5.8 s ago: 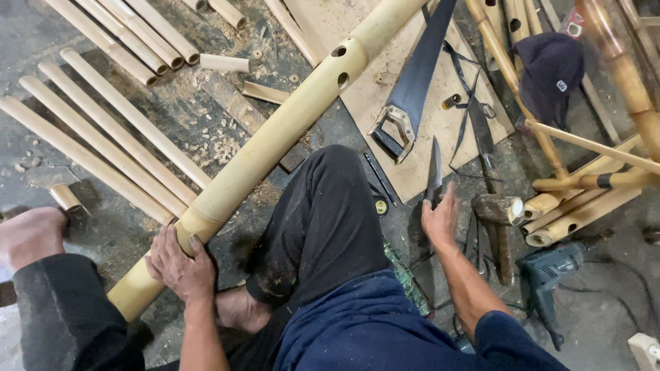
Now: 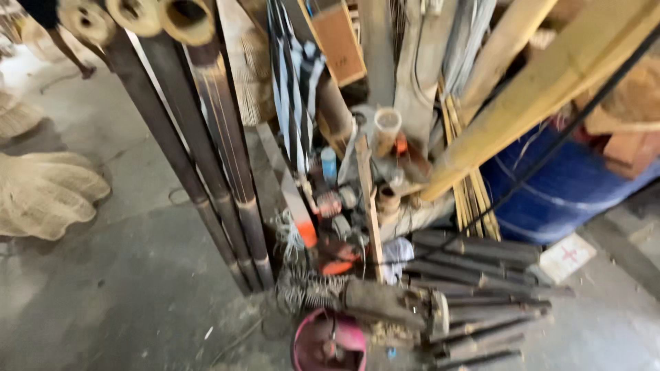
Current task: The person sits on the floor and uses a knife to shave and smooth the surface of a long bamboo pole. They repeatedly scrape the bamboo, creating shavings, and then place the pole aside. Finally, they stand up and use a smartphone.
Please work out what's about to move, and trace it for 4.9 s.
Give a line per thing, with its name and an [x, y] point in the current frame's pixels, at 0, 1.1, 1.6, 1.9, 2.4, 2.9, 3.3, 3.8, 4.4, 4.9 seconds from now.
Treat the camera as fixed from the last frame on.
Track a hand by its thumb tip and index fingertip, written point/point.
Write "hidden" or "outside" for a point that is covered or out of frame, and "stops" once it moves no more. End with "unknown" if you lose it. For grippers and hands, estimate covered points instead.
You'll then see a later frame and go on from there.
black and white striped plastic bag: [296, 88] [296, 88] [284, 98] [291, 88] [314, 145] [312, 167] [306, 163] [334, 162] [323, 171] [310, 128]
smartphone: hidden hidden hidden hidden hidden hidden hidden hidden [337, 68] [383, 233]

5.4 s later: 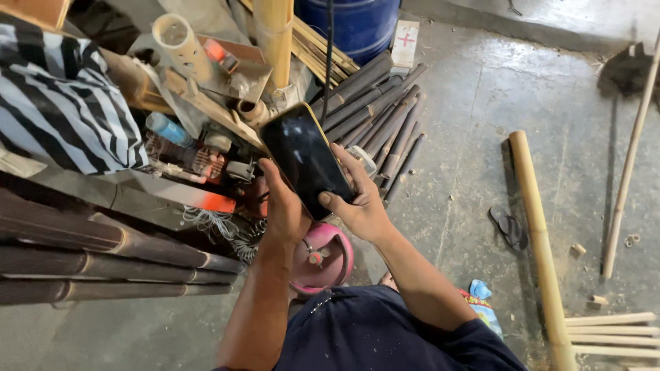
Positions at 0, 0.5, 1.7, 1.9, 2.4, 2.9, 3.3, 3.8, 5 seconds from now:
smartphone: [307, 161] [284, 141] [268, 144] [283, 147] [288, 140] [279, 137] [253, 125] [245, 118] [218, 119]
left hand: [281, 156]/[296, 151] [238, 123]/[271, 129] [230, 128]/[265, 118] [243, 138]/[283, 126] [259, 131]/[281, 127] [242, 120]/[267, 120] [213, 105]/[277, 109] [203, 113]/[263, 104] [170, 115]/[242, 101]
right hand: [323, 199]/[339, 150] [317, 185]/[319, 132] [293, 197]/[301, 133] [293, 173]/[304, 133] [301, 163]/[312, 131] [294, 176]/[310, 127] [368, 186]/[374, 166] [410, 301]/[412, 295] [404, 285]/[406, 281]

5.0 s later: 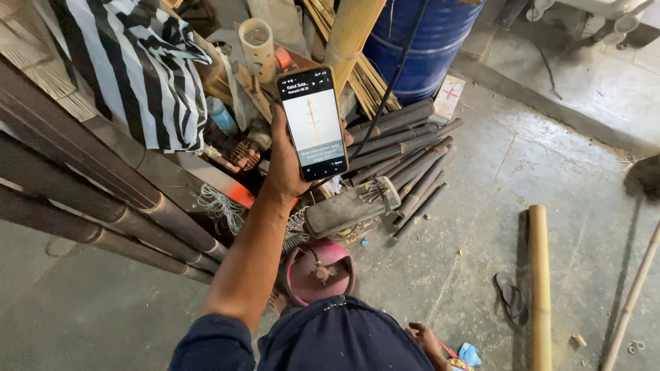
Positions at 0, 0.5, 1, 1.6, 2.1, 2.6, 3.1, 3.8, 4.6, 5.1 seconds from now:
smartphone: [312, 124] [309, 125] [304, 123] [296, 121] [298, 121] [295, 123] [294, 124] [297, 123] stops
left hand: [276, 110]/[337, 115] [271, 114]/[331, 115] [267, 111]/[328, 110] [261, 108]/[322, 113] [261, 110]/[322, 111] [255, 111]/[319, 113] [254, 112]/[315, 110] [260, 111]/[316, 111] [259, 115]/[318, 116] [258, 116]/[319, 115]

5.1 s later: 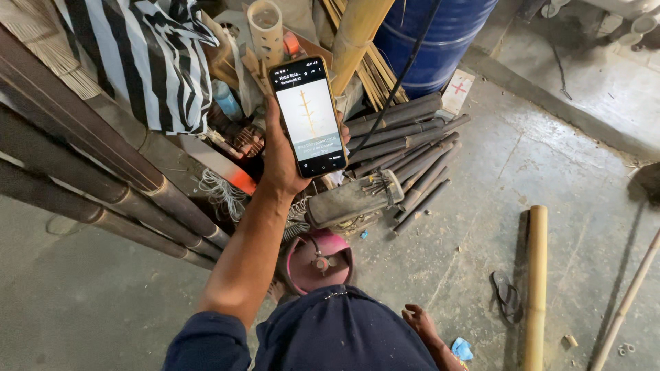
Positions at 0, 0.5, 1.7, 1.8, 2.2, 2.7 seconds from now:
smartphone: [308, 116] [309, 117] [312, 120] [309, 119] [309, 118] [312, 145]
left hand: [268, 102]/[331, 104] [269, 100]/[332, 106] [273, 99]/[331, 98] [272, 100]/[329, 102] [271, 101]/[330, 104] [281, 135]/[333, 134]
right hand: [402, 315]/[404, 311] [400, 315]/[402, 311] [397, 313]/[400, 310] [398, 314]/[400, 310] [397, 312]/[400, 307] [359, 222]/[366, 195]

